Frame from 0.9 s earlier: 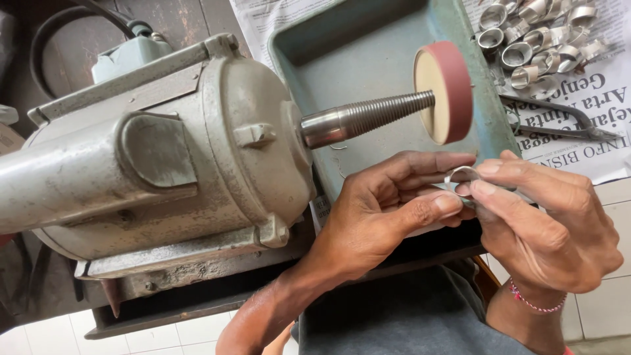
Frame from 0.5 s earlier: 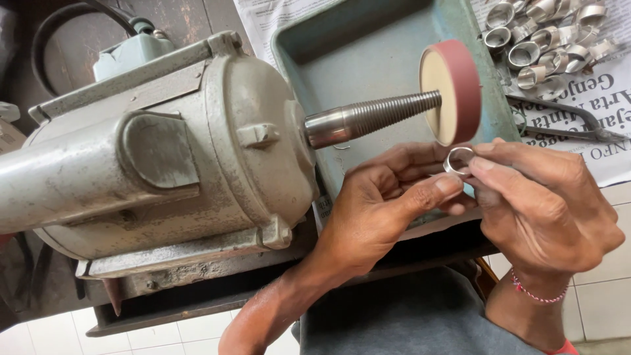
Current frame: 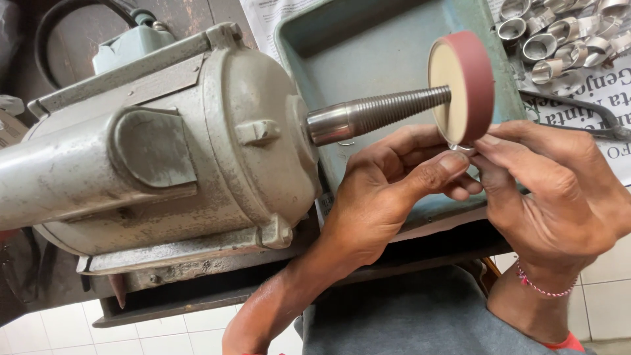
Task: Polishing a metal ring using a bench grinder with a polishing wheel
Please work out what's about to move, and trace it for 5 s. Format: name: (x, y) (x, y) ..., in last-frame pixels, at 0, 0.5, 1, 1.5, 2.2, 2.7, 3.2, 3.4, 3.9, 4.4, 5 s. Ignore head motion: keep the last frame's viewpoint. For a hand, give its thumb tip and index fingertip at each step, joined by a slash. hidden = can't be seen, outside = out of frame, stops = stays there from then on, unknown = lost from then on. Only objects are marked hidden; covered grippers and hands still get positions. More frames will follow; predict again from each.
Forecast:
silver metal ring: (463, 147) (463, 148) (464, 158) (465, 169) (464, 171) (466, 167) (463, 168) (463, 167) (463, 168) (459, 169) (457, 152)
left hand: (461, 160)/(471, 142) (457, 155)/(470, 138) (446, 140)/(463, 118) (465, 193)/(466, 154) (465, 202)/(468, 151) (465, 203)/(465, 150) (450, 175)/(470, 152) (449, 175)/(468, 151) (457, 183)/(471, 148) (452, 167)/(472, 153) (442, 149)/(450, 149)
right hand: (484, 137)/(489, 142) (475, 131)/(490, 137) (470, 114)/(480, 116) (483, 174)/(485, 174) (475, 179)/(482, 174) (469, 183)/(477, 167) (475, 191)/(476, 170) (472, 189)/(474, 165) (477, 189)/(476, 171) (467, 188)/(469, 170) (472, 167)/(468, 153)

